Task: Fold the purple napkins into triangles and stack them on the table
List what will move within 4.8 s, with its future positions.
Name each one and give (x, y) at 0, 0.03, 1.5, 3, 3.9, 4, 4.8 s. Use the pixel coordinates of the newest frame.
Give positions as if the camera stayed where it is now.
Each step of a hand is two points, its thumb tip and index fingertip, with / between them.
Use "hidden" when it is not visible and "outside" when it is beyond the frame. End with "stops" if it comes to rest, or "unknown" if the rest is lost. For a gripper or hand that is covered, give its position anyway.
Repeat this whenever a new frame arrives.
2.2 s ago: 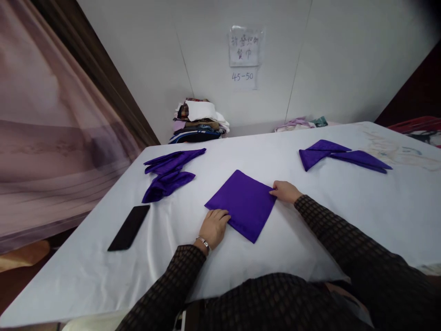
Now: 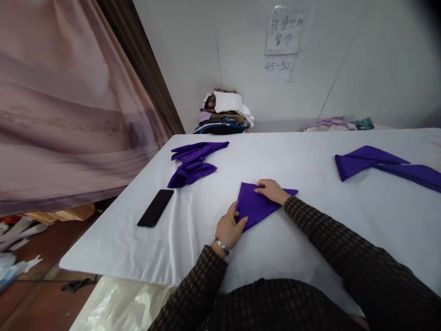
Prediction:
left hand: (244, 218)/(238, 202) (244, 219)/(237, 202) (233, 231)/(231, 218) unknown
right hand: (256, 190)/(256, 189) (255, 190)/(255, 189) (248, 188)/(248, 185) (288, 188)/(287, 185) (291, 187)/(290, 191) (294, 186)/(293, 190) (277, 200)/(275, 186)

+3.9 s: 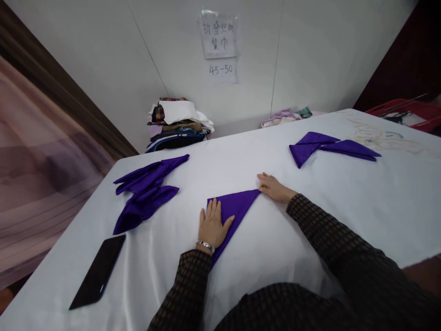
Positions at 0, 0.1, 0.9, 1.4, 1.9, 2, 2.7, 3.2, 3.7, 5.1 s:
purple cloth napkin: (229, 213) (229, 213) (229, 212) (229, 212) (231, 216) (230, 218) (226, 222) stops
right hand: (260, 188)/(260, 192) (262, 186)/(262, 191) (249, 208)/(245, 192) (253, 197)/(254, 182) (215, 215)/(214, 199) (216, 216)/(215, 200) (218, 220)/(215, 201) unknown

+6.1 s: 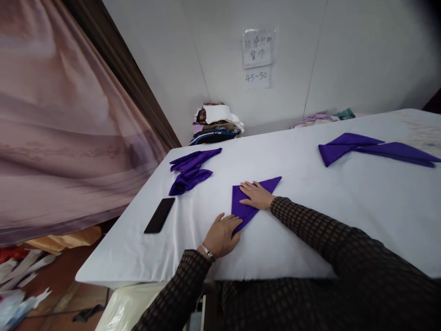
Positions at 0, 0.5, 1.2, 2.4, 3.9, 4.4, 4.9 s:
purple cloth napkin: (248, 202) (248, 206) (246, 201) (249, 196) (256, 191) stops
left hand: (239, 230)/(244, 220) (248, 199)/(241, 189) (247, 200)/(239, 188) (235, 190)/(240, 189) (237, 190)/(234, 197) stops
right hand: (240, 202)/(239, 188) (241, 200)/(239, 186) (268, 180)/(267, 171) (236, 222)/(232, 220) (268, 180)/(267, 170) (267, 177)/(269, 168) (266, 172)/(266, 164)

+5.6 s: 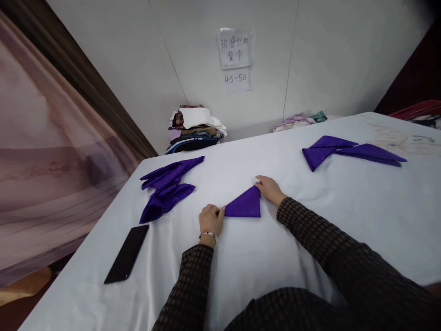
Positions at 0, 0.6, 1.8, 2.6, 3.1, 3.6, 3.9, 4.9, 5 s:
left hand: (223, 208)/(221, 215) (220, 209)/(220, 216) (255, 219)/(246, 202) (253, 219)/(246, 201) (251, 218)/(243, 201) (250, 223)/(246, 205) unknown
right hand: (257, 184)/(255, 178) (257, 184)/(257, 186) (257, 185)/(258, 186) (242, 205)/(239, 193) (247, 199)/(244, 188) (251, 208)/(248, 193) (254, 203)/(251, 190) (251, 207)/(246, 195) (252, 203)/(248, 192)

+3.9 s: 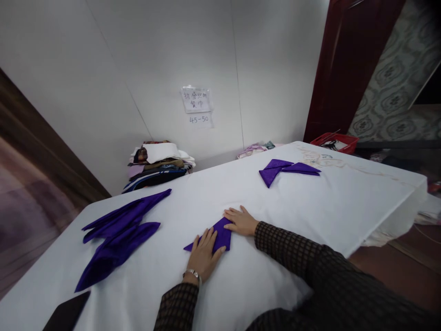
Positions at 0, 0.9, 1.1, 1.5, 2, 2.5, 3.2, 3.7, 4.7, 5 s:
right hand: (225, 226)/(222, 215) (222, 230)/(217, 220) (223, 227)/(219, 216) (217, 232)/(214, 216) (222, 228)/(216, 219) (218, 235)/(212, 222) (223, 226)/(218, 213) (226, 226)/(220, 218) (232, 207)/(230, 201) (226, 233)/(220, 222)

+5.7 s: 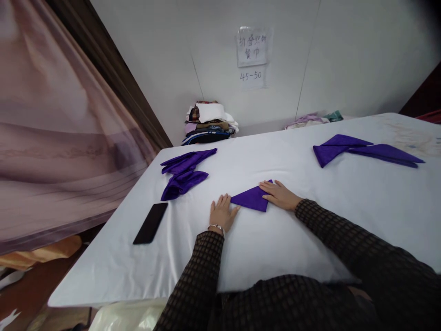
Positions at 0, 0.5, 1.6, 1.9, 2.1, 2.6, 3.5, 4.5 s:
purple cloth napkin: (254, 199) (255, 197) (257, 192) (247, 188) (248, 195) (249, 195) (249, 195) (246, 196)
left hand: (238, 206)/(232, 196) (256, 204)/(249, 192) (246, 196)/(246, 195) (238, 190)/(236, 190) (237, 195)/(233, 190) (259, 204)/(254, 190) (260, 204)/(253, 190) (247, 191)/(242, 188)
right hand: (263, 196)/(257, 187) (262, 196)/(256, 186) (270, 193)/(264, 185) (266, 188)/(268, 195) (263, 192)/(270, 197) (266, 191)/(271, 189) (262, 209)/(258, 192) (263, 205)/(258, 192)

